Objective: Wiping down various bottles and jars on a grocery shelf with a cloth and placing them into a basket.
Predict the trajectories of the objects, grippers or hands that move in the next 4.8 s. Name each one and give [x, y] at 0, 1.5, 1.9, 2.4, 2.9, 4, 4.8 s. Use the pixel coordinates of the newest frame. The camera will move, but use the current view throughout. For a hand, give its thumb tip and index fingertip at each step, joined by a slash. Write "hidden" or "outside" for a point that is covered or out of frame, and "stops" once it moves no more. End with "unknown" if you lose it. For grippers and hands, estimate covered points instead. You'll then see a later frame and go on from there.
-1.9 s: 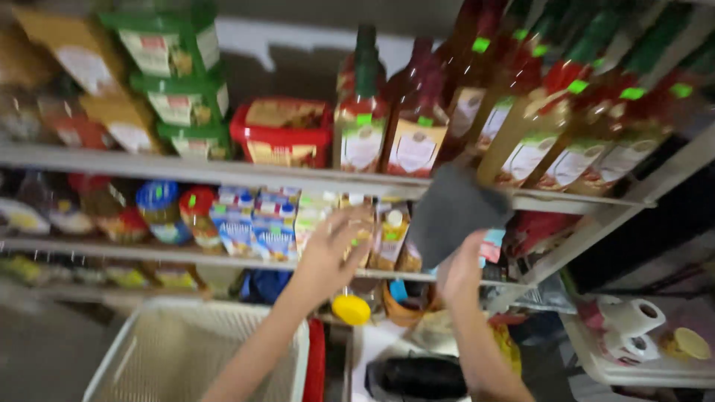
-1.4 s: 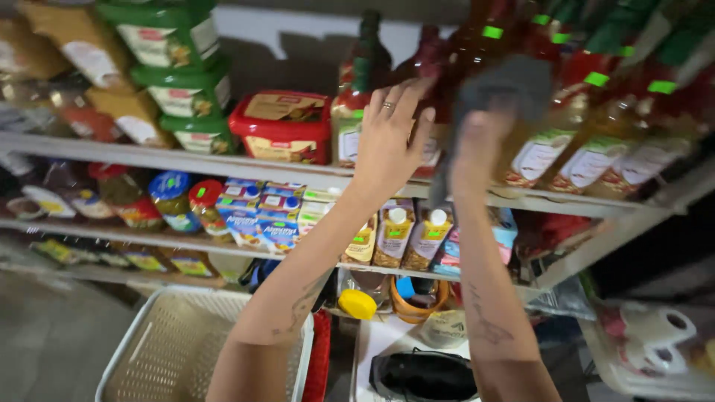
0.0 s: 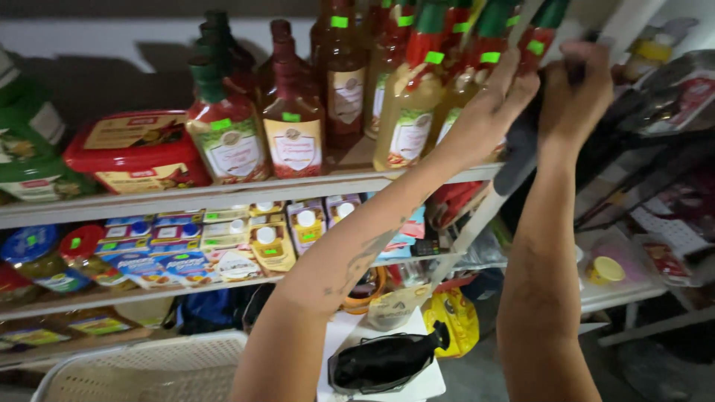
dark grey cloth: [525, 140] [507, 129] [294, 167] [259, 214] [222, 336] [250, 351] [179, 359]
green-capped chili vinegar bottle: [227, 132] [227, 132] [219, 140] [219, 157] [194, 261] [223, 336] [180, 353]
left hand: [529, 87]/[518, 55] [442, 108]/[445, 97] [203, 83]/[167, 60] [207, 143]/[185, 130] unknown
right hand: [559, 69]/[564, 51] [531, 46]/[532, 48] [242, 112]/[228, 77] [228, 159]/[226, 128] [197, 309]/[203, 280] [237, 343]/[235, 328] [168, 336]/[168, 329]

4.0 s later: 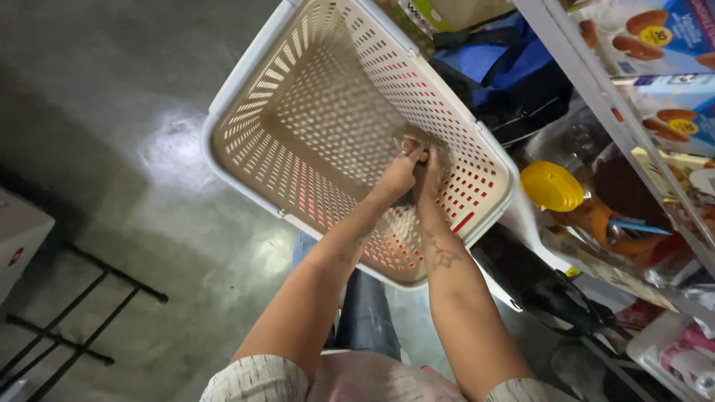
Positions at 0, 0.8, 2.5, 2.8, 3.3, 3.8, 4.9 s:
dark grey cloth: [416, 184] [456, 203] hidden [494, 326] [396, 217] [395, 202] outside
green-capped chili vinegar bottle: [414, 150] [414, 166] stops
green-capped chili vinegar bottle: hidden hidden hidden [500, 272] [400, 169] [398, 156] [403, 181]
left hand: [412, 174]/[423, 147] [460, 191]/[466, 178] unknown
right hand: [412, 164]/[424, 149] [480, 174]/[484, 162] unknown

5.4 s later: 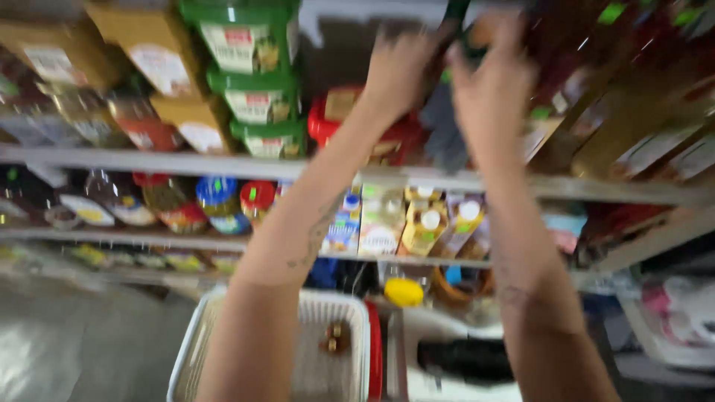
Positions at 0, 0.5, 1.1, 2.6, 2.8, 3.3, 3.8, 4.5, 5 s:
dark grey cloth: [445, 128] [461, 384] outside [456, 100] [448, 81] [450, 121] [379, 305] outside outside
green-capped chili vinegar bottle: [447, 61] [433, 318] [323, 370] hidden hidden [321, 378] stops
green-capped chili vinegar bottle: hidden hidden hidden [440, 53] [433, 42] [450, 58] [340, 334] [318, 387] [320, 384]
left hand: [441, 55]/[448, 31] [395, 305]/[401, 281] [327, 381]/[329, 380] [415, 63]/[422, 25] [419, 49]/[421, 36] [424, 82]/[440, 28] [340, 342]/[338, 304] [330, 397]/[330, 395] outside
right hand: [456, 51]/[497, 12] [457, 347]/[457, 303] [329, 374]/[334, 361] [459, 27]/outside [444, 16]/outside [459, 34]/outside unknown

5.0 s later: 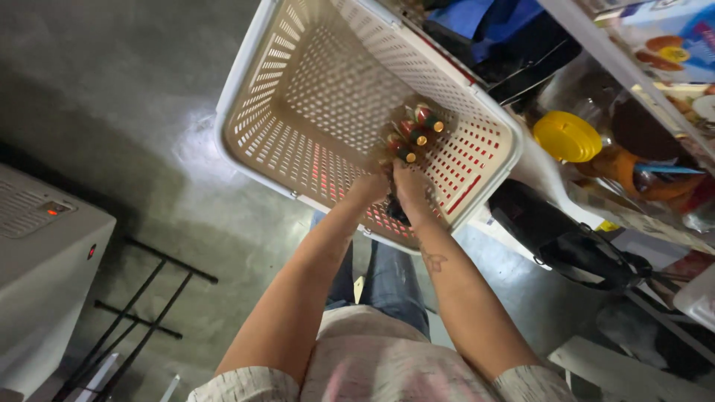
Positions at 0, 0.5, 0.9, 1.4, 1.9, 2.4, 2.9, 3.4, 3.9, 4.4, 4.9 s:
dark grey cloth: [397, 207] [434, 196] hidden outside outside outside outside outside outside outside outside
green-capped chili vinegar bottle: [387, 171] [394, 188] [403, 208] [420, 245] stops
left hand: [377, 192]/[379, 192] [417, 193]/[420, 175] unknown
right hand: [405, 179]/[402, 170] [462, 175]/[471, 165] unknown

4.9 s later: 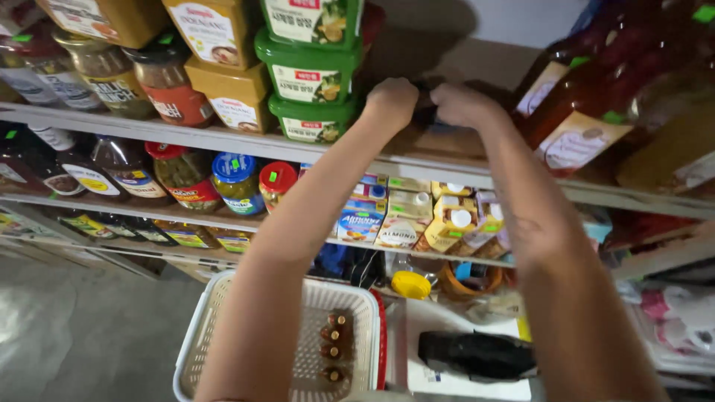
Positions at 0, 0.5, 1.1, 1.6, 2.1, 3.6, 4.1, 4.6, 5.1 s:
dark grey cloth: [427, 109] [426, 101] [400, 85] [414, 123] [418, 110] [487, 171] [532, 235] [495, 292] [347, 335]
green-capped chili vinegar bottle: [332, 374] [332, 374] [332, 374] [332, 374] [332, 374] [332, 374] [332, 374] [332, 361] [332, 352]
red gochujang tub: [370, 31] [370, 31] [370, 31] [370, 31] [370, 18] [438, 121] hidden hidden hidden
left hand: [398, 107]/[400, 109] [397, 103]/[396, 101] [386, 101]/[385, 102] [397, 117]/[391, 122] [405, 55]/[400, 42] [394, 111]/[413, 78] [434, 271]/[421, 221] [452, 294]/[441, 241] [345, 354]/[337, 348]
right hand: [444, 113]/[428, 112] [439, 107]/[422, 103] [416, 93]/[409, 85] [419, 132]/[419, 133] [439, 141]/[422, 147] [464, 133]/[474, 88] [533, 199]/[529, 224] [535, 298]/[527, 297] [345, 349]/[351, 330]

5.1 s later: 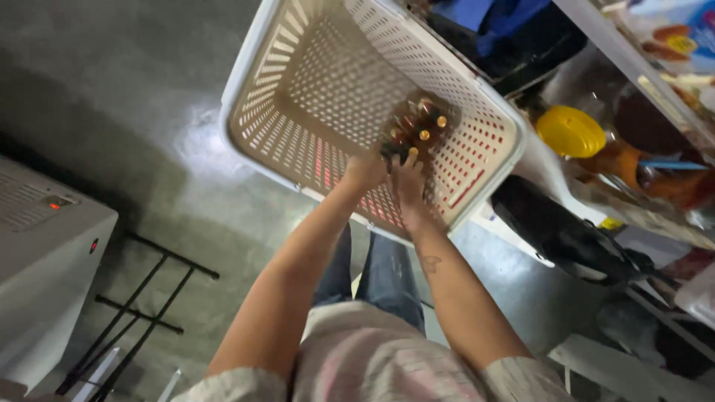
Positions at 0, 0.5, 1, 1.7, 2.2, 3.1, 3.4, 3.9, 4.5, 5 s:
dark grey cloth: [393, 156] [399, 170] [506, 131] outside outside [656, 185] outside outside [611, 172] [638, 125]
green-capped chili vinegar bottle: [394, 178] [382, 162] [431, 169] [656, 65] outside outside outside outside outside outside
left hand: [382, 174]/[376, 163] [365, 165]/[367, 152] [441, 196]/[438, 160] outside outside/[629, 51] unknown
right hand: [384, 169]/[400, 154] [408, 179]/[405, 166] [499, 155]/[547, 74] outside outside [691, 151]/outside [694, 151]/outside unknown

